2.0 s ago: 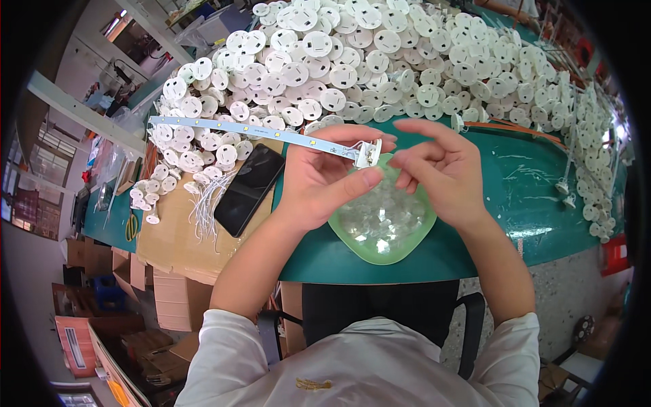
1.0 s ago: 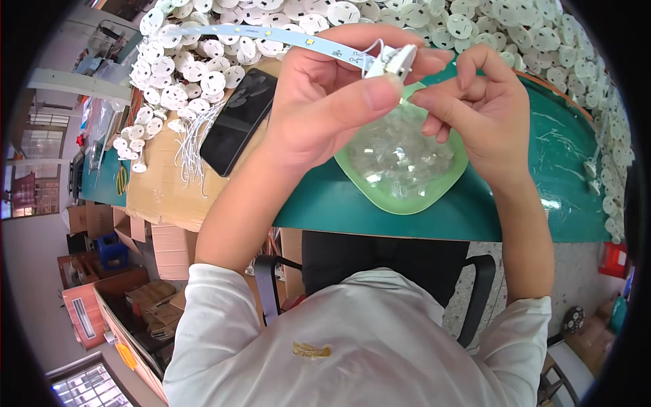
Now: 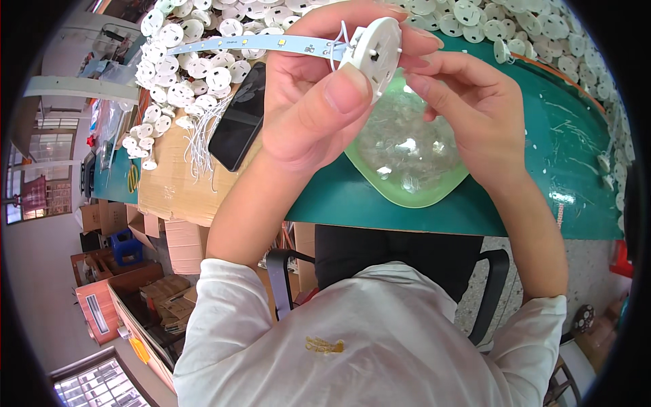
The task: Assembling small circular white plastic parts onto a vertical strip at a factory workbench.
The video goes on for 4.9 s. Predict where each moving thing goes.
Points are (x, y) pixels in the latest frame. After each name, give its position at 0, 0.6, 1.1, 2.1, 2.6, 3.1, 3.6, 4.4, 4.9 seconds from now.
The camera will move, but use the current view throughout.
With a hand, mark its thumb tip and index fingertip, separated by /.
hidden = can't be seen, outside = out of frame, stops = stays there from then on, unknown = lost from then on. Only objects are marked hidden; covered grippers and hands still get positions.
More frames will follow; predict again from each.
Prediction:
LED strip with round white base: (280, 43) (282, 43) (262, 80) (276, 55) (156, 27) (124, 98) hidden hidden hidden
left hand: (346, 110)/(382, 16) (293, 100)/(367, 19) (397, 164)/(410, 34) (422, 97)/(416, 26) (323, 22)/outside (126, 129)/(120, 140) (146, 28)/(138, 32) (344, 33)/(335, 40) (417, 90)/(437, 68)
right hand: (422, 78)/(413, 63) (409, 88)/(405, 74) (454, 89)/(458, 85) (438, 90)/(446, 79) (466, 75)/(468, 56) (433, 79)/(433, 72) (441, 98)/(438, 89) (596, 137)/(597, 123) (429, 89)/(420, 61)

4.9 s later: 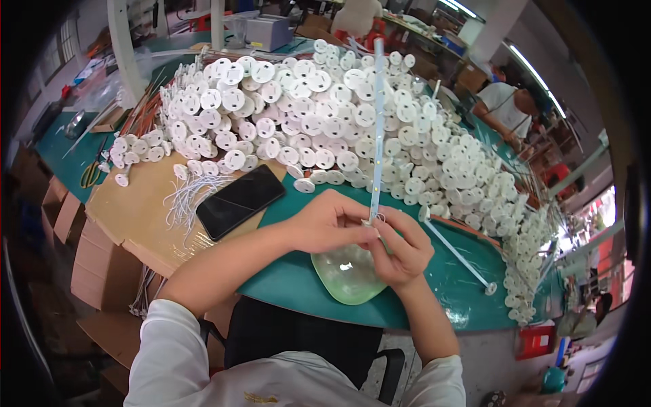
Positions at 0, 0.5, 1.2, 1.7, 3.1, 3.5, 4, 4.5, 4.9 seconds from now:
LED strip with round white base: (378, 132) (374, 165) (336, 148) (326, 153) (321, 199) (310, 189) (314, 198) (298, 202) (326, 202)
left hand: (368, 234)/(381, 224) (366, 239)/(374, 232) (360, 190)/(359, 178) (366, 200)/(360, 183) (359, 245)/(367, 200) (362, 244)/(365, 201) (361, 249)/(367, 206) (360, 252)/(366, 211) (367, 239)/(372, 200)
right hand: (373, 234)/(377, 221) (370, 236)/(373, 224) (356, 238)/(355, 229) (346, 260)/(338, 253) (373, 249)/(377, 243) (373, 241)/(377, 234) (374, 241)/(378, 238) (382, 244)/(385, 241) (386, 239)/(390, 236)

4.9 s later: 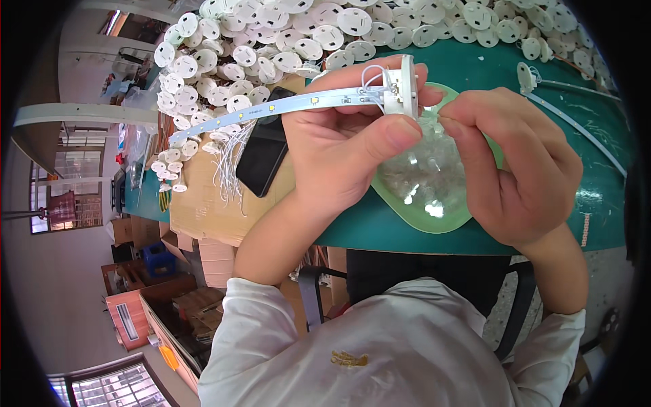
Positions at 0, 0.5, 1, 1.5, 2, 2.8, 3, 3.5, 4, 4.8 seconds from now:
LED strip with round white base: (285, 106) (280, 118) (291, 121) (288, 127) (260, 117) (247, 89) (255, 61) outside (116, 122) hidden
left hand: (404, 134)/(393, 53) (418, 150)/(389, 58) (425, 167)/(403, 75) (425, 182)/(409, 80) (419, 153)/(404, 85) (421, 122)/(412, 77) (424, 121)/(414, 67) (382, 92)/(335, 16) (132, 135)/(129, 128) (344, 25)/(332, 29)
right hand: (463, 116)/(464, 110) (464, 116)/(465, 111) (455, 130)/(455, 127) (448, 131)/(451, 126) (443, 132)/(444, 126) (438, 115)/(440, 109) (436, 120)/(439, 115) (439, 124)/(427, 112) (470, 99)/(456, 99) (468, 98)/(465, 100)

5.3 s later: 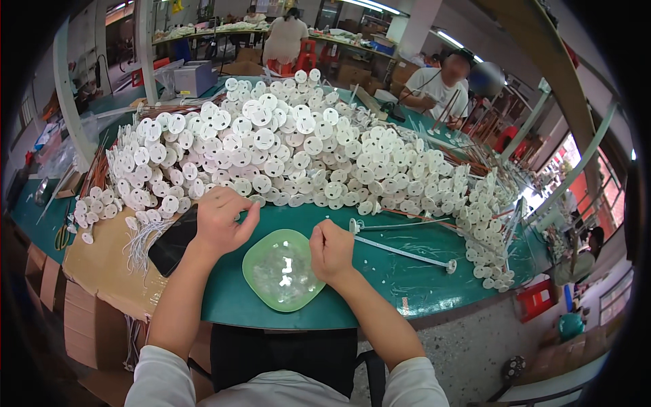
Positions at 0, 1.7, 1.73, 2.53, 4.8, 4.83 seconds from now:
left hand: (252, 204)/(247, 210) (264, 208)/(254, 212) (264, 208)/(254, 212) (241, 210)/(241, 197) (256, 200)/(247, 207) (250, 202)/(242, 210)
right hand: (313, 230)/(316, 237) (313, 232)/(315, 239) (315, 232)/(316, 239) (314, 230)/(310, 231) (364, 248)/(364, 240) (382, 249)/(382, 241)

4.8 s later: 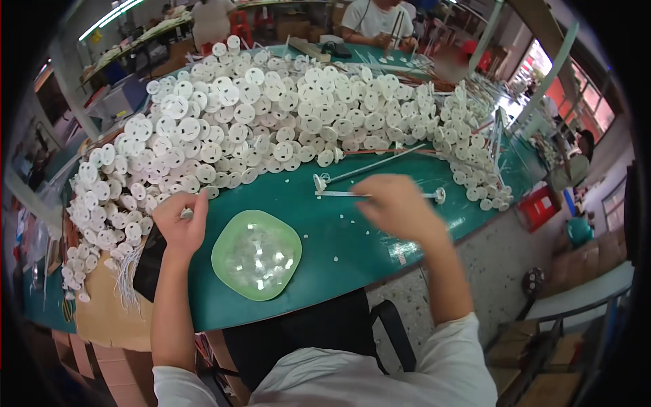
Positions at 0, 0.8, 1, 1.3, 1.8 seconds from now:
LED strip with round white base: (371, 166) (377, 172) (301, 147) (234, 141) (231, 153)
left hand: (207, 195)/(202, 206) (231, 206)/(225, 217) (240, 217)/(253, 207) (257, 236)/(267, 211) (256, 230)/(265, 205)
right hand: (363, 201)/(361, 192) (318, 182)/(328, 182) (270, 205)/(274, 200) (268, 228)/(262, 220) (268, 223)/(257, 218)

